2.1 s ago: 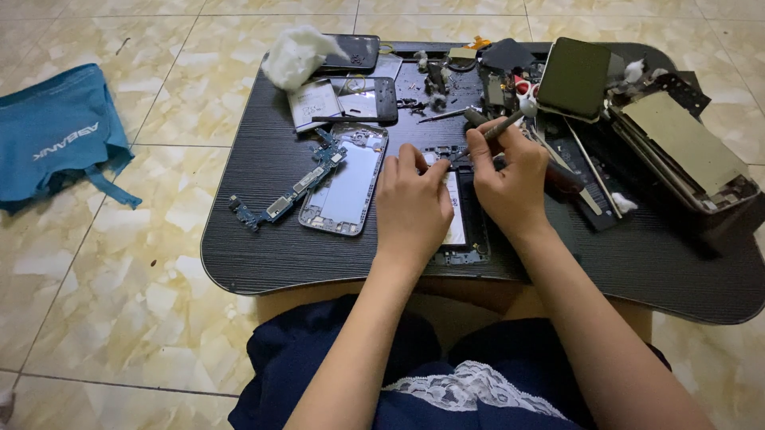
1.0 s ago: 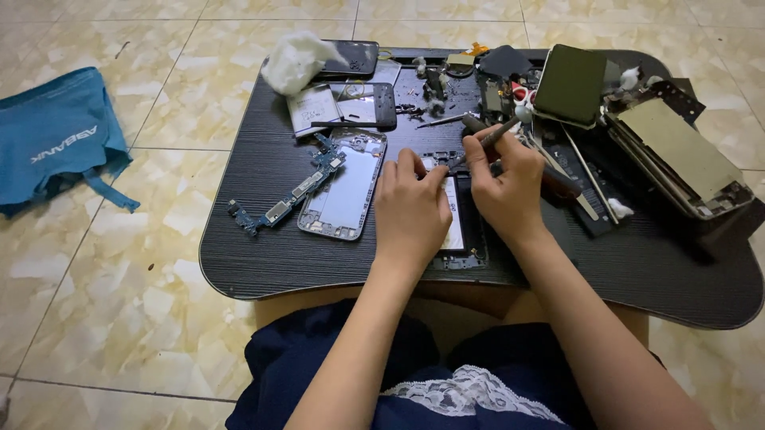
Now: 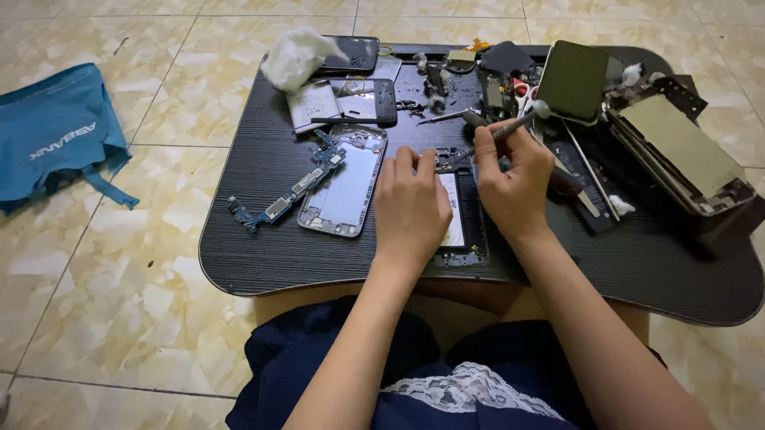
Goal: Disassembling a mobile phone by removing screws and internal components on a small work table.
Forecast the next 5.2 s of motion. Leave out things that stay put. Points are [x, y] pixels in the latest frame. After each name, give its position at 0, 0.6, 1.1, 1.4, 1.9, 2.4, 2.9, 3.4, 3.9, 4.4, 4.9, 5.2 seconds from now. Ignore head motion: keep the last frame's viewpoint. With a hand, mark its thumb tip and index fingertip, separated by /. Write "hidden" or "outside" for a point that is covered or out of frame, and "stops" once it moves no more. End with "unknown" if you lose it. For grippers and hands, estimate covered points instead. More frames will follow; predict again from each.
gray precision screwdriver: [502, 133] [503, 132] [455, 150] [456, 151] [463, 162] [471, 166] [468, 157] [463, 160] [539, 123] [546, 150] [541, 144] [527, 133]
left hand: [431, 178]/[434, 157] [431, 177]/[431, 165] [432, 180]/[426, 159] [435, 183]/[424, 160] [437, 183]/[425, 163] [437, 183]/[427, 165] [436, 180]/[426, 163] [436, 183]/[426, 164] [450, 137]/[472, 148] [466, 156]/[461, 159] [453, 159]/[453, 166] [456, 161]/[454, 172]
right hand: [480, 124]/[475, 144] [482, 125]/[477, 142] [456, 164]/[454, 154] [454, 169]/[457, 158] [457, 181]/[458, 164] [463, 176]/[464, 167] [465, 171]/[464, 155] [465, 168]/[469, 155] [475, 145]/[483, 129] [473, 157]/[467, 154] [479, 151]/[469, 161] [472, 170]/[472, 165]

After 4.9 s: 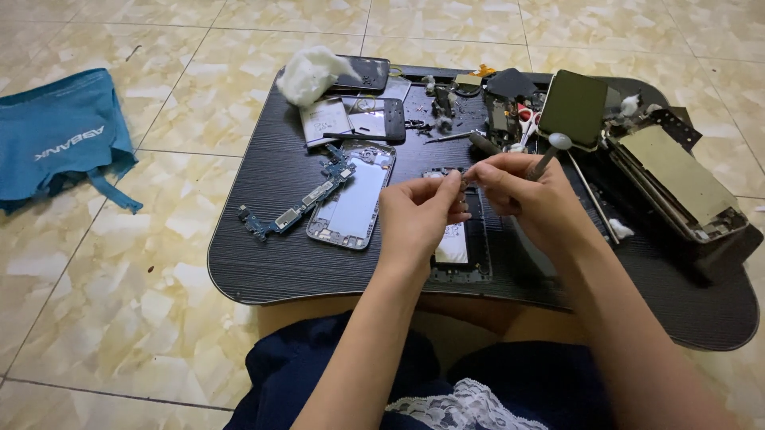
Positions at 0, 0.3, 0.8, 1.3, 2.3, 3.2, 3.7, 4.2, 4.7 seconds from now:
gray precision screwdriver: [541, 165] [528, 154] [501, 143] [489, 145] [514, 144] [503, 159] stops
left hand: [457, 175]/[457, 182] [460, 177]/[458, 187] [417, 171]/[424, 174] [439, 196]/[435, 183] [442, 196]/[440, 180] [440, 195]/[447, 186] stops
right hand: [483, 169]/[472, 178] [475, 186]/[475, 181] [478, 168]/[480, 167] [464, 176]/[468, 175] [506, 131]/[485, 149] [492, 145]/[481, 164] stops

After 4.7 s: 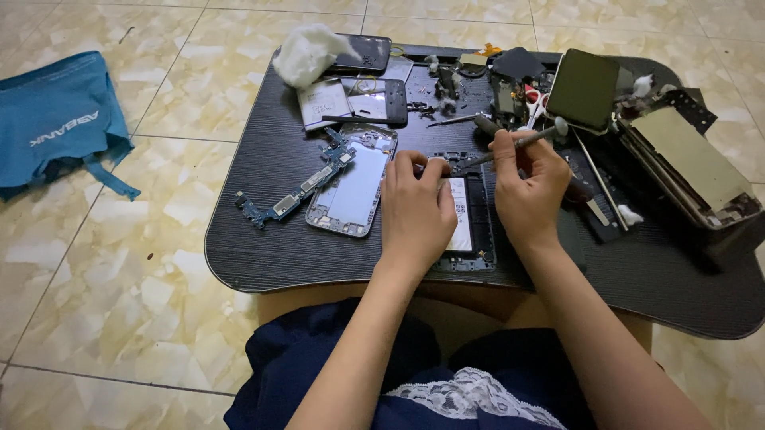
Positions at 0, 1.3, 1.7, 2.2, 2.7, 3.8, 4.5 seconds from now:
gray precision screwdriver: [510, 148] [534, 146] [544, 146] [549, 147] [547, 147] [544, 147] [512, 150]
left hand: [442, 184]/[447, 174] [465, 183]/[459, 176] [462, 176]/[455, 174] [468, 179]/[466, 175] [444, 178]/[452, 164] [449, 166]/[467, 161] [436, 171]/[444, 164]
right hand: [500, 131]/[489, 147] [525, 130]/[503, 149] [535, 128]/[511, 147] [540, 128]/[514, 145] [542, 127]/[516, 147] [535, 129]/[511, 147] [499, 134]/[488, 151]

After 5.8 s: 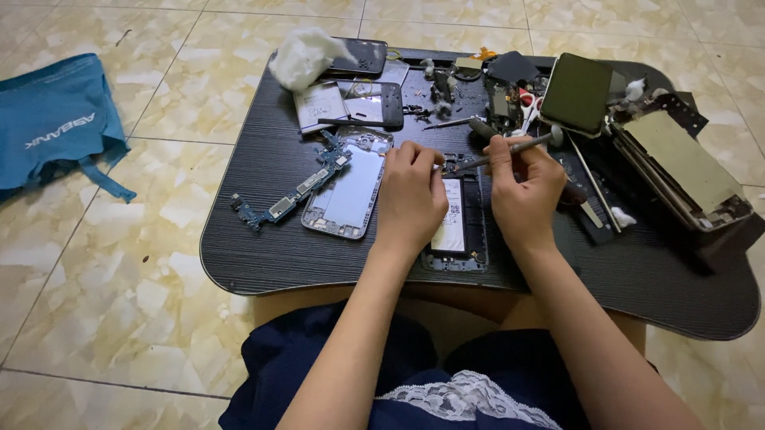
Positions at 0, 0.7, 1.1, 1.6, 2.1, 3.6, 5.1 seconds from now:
left hand: [432, 173]/[441, 168] [440, 174]/[444, 167] [443, 176]/[446, 171] [450, 179]/[448, 174] stops

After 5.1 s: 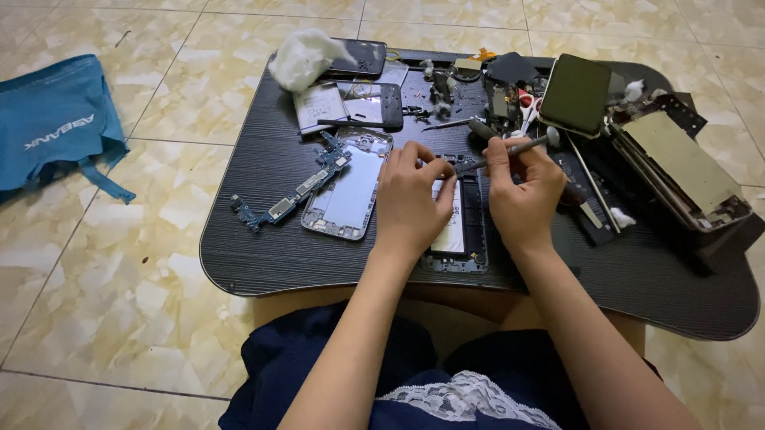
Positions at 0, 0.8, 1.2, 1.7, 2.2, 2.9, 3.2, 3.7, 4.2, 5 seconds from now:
gray precision screwdriver: [504, 154] [508, 154] [507, 154] [508, 154] [502, 155] [520, 151] [534, 152] [502, 156] stops
left hand: [450, 179]/[448, 179] [451, 179]/[446, 178] [450, 180]/[446, 172] [453, 181]/[436, 169] [453, 180]/[436, 172] [454, 184]/[432, 168] [432, 187]/[418, 166] [471, 188]/[449, 174] stops
right hand: [492, 138]/[483, 155] [497, 134]/[485, 152] [496, 136]/[485, 153] [498, 136]/[485, 152] [489, 137]/[480, 152] [505, 136]/[492, 151] [530, 134]/[508, 153] [487, 139]/[481, 154] stops

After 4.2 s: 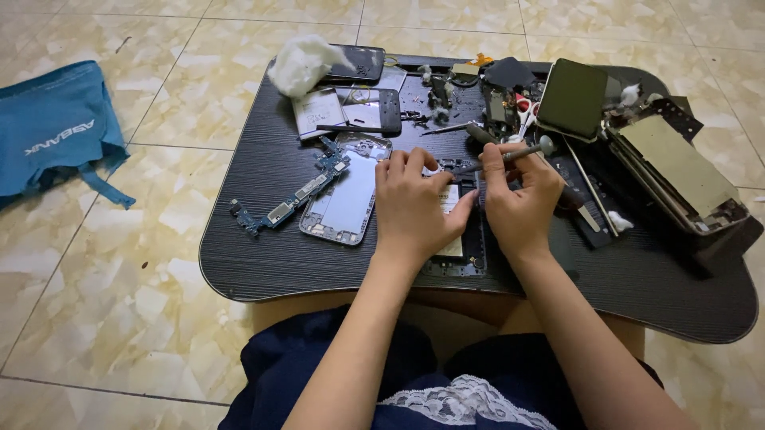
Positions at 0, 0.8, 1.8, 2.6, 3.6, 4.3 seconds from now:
gray precision screwdriver: [502, 159] [501, 160] [518, 158] [570, 158] [572, 175] [583, 179]
long blue circuit board: [293, 199] [293, 199] [299, 192] [354, 132] [460, 188] [435, 186]
left hand: [471, 195]/[451, 181] [472, 195]/[449, 181] [337, 182]/[320, 162] [358, 135]/[356, 143] [445, 166]/[467, 170] [420, 162]/[429, 156]
right hand: [490, 142]/[480, 157] [487, 143]/[479, 157] [503, 141]/[490, 153] [545, 151]/[545, 150] [586, 170]/[567, 151] [542, 196]/[520, 182]

